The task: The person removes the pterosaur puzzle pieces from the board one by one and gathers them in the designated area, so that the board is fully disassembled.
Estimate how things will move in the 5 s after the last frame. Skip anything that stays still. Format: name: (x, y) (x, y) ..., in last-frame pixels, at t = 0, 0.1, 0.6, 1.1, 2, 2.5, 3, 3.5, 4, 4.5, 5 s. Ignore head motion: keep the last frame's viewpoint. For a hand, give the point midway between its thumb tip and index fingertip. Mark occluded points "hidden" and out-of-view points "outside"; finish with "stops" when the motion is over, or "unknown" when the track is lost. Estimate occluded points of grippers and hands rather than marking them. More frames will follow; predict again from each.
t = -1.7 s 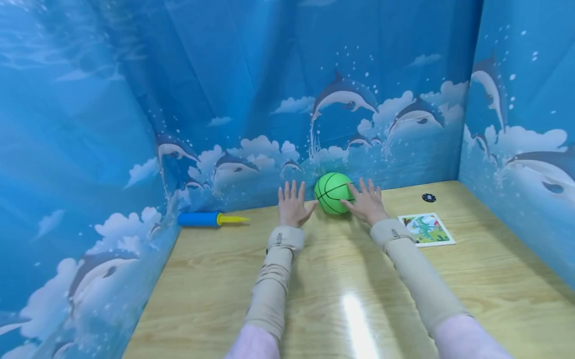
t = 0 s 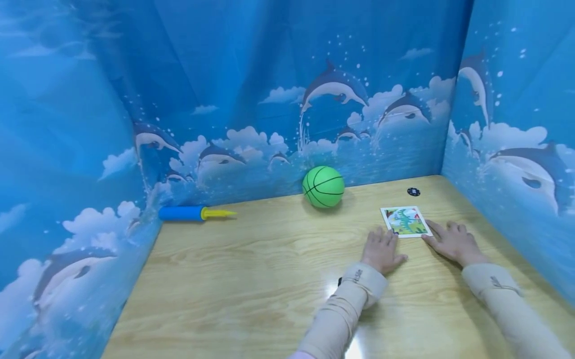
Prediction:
white pterosaur puzzle board: (406, 221) (406, 222) (395, 226) (367, 231) (328, 252) (326, 253) stops
puzzle corner piece with brown and green foliage: (390, 213) (390, 214) (379, 217) (353, 223) (314, 242) (312, 245) stops
pale blue and teal puzzle edge piece: (402, 212) (401, 213) (390, 216) (364, 222) (326, 241) (323, 244) hidden hidden hidden hidden hidden
white puzzle corner piece with red tip: (413, 212) (413, 213) (401, 215) (375, 221) (337, 240) (334, 243) hidden hidden hidden hidden hidden
pale blue puzzle edge piece: (394, 222) (393, 223) (382, 227) (355, 233) (314, 254) stops
teal puzzle piece with pterosaur body: (405, 221) (405, 222) (394, 225) (367, 231) (327, 251) (325, 253) hidden hidden hidden hidden hidden
teal puzzle edge piece with red spot: (417, 219) (417, 220) (405, 223) (378, 229) (338, 250) (337, 252) hidden hidden hidden hidden hidden
yellow-green puzzle corner piece with dark patch: (397, 230) (397, 231) (385, 235) (359, 241) (317, 263) (317, 265) hidden hidden hidden hidden hidden
left hand: (403, 246) (403, 245) (389, 248) (358, 253) (315, 284) (320, 282) (343, 286) stops
right hand: (426, 228) (426, 227) (413, 232) (385, 238) (350, 259) (345, 250) (311, 244) (307, 246) stops

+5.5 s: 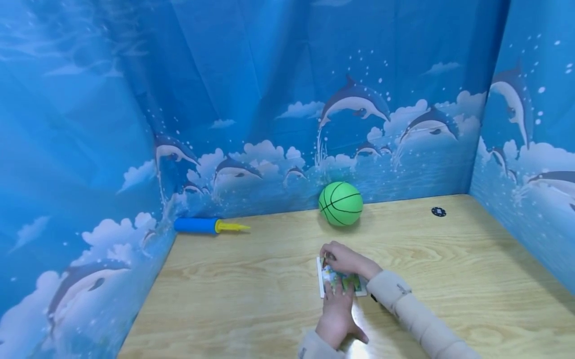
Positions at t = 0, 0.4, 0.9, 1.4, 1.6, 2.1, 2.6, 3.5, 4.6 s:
puzzle corner piece with brown and green foliage: (327, 262) (349, 251) (365, 248) stops
pale blue and teal puzzle edge piece: hidden (339, 263) (339, 263) (339, 263) (339, 263) (339, 263) (339, 262) (339, 260) (376, 247)
right hand: (323, 261) (346, 248) (362, 245) (359, 242) (346, 248) (331, 265) (332, 265) (332, 263) (379, 245)

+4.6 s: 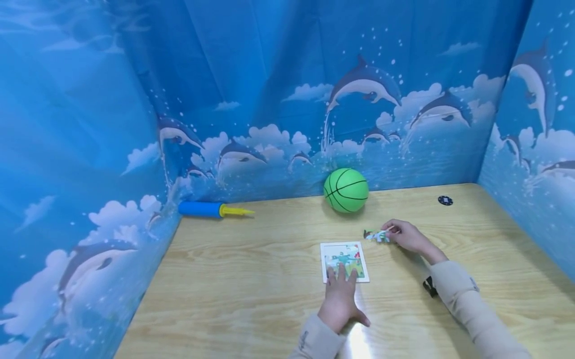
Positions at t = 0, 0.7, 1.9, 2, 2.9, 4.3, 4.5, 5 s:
pale blue and teal puzzle edge piece: (381, 236) (392, 230) stops
white puzzle corner piece with red tip: (355, 250) (355, 250) (357, 252) (355, 252) (352, 253) (418, 227) stops
left hand: (363, 297) (363, 297) (364, 290) (365, 283) unknown
right hand: (384, 234) (394, 230) (351, 256) (350, 256) (349, 255) (418, 225) stops

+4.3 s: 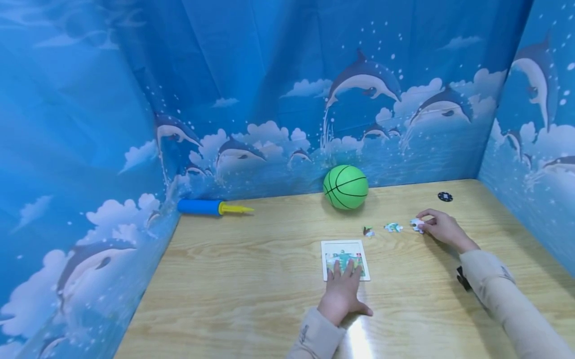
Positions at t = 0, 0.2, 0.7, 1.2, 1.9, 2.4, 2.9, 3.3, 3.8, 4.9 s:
pale blue puzzle edge piece: (332, 258) (332, 258) (332, 258) (332, 258) (332, 258) (332, 258) (333, 259) (334, 259) (345, 254) (369, 248)
right hand: (418, 222) (420, 222) (419, 222) (365, 238) (337, 257) (336, 260) (336, 259) (337, 259) (349, 251) (368, 244)

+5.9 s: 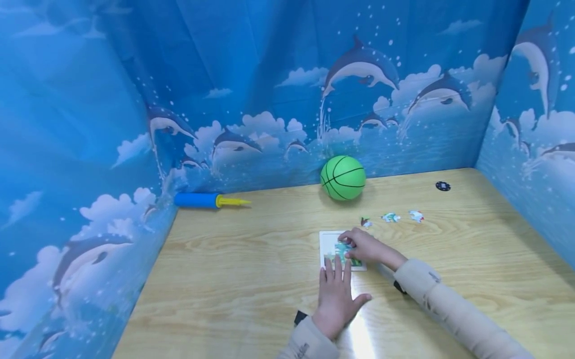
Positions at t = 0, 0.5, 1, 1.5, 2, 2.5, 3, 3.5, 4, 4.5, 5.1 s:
teal puzzle piece with pterosaur body: (343, 248) (342, 248) (367, 238) (395, 235) stops
right hand: (341, 249) (341, 247) (367, 231) (400, 229) (397, 229) (394, 229) (364, 241) (354, 250) (355, 250) (357, 250) (359, 244)

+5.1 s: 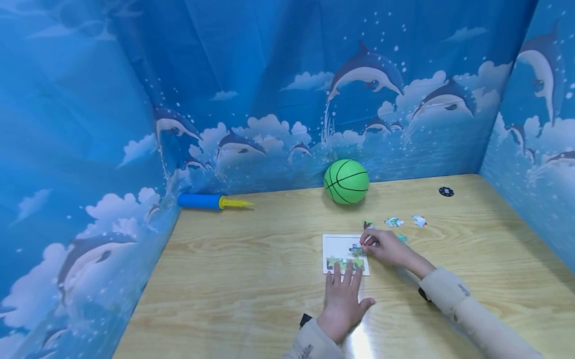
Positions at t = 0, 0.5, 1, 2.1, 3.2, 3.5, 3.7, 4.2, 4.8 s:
teal puzzle edge piece with red spot: (358, 249) (402, 242) (425, 240) hidden (426, 238) stops
yellow-green puzzle corner piece with dark patch: (332, 263) (332, 263) (332, 263) (332, 263) (332, 263) (334, 263) (334, 263) (333, 262) (345, 255)
right hand: (362, 247) (406, 244) (430, 239) (396, 237) (336, 262) (336, 263) (336, 263) (335, 262) (348, 249)

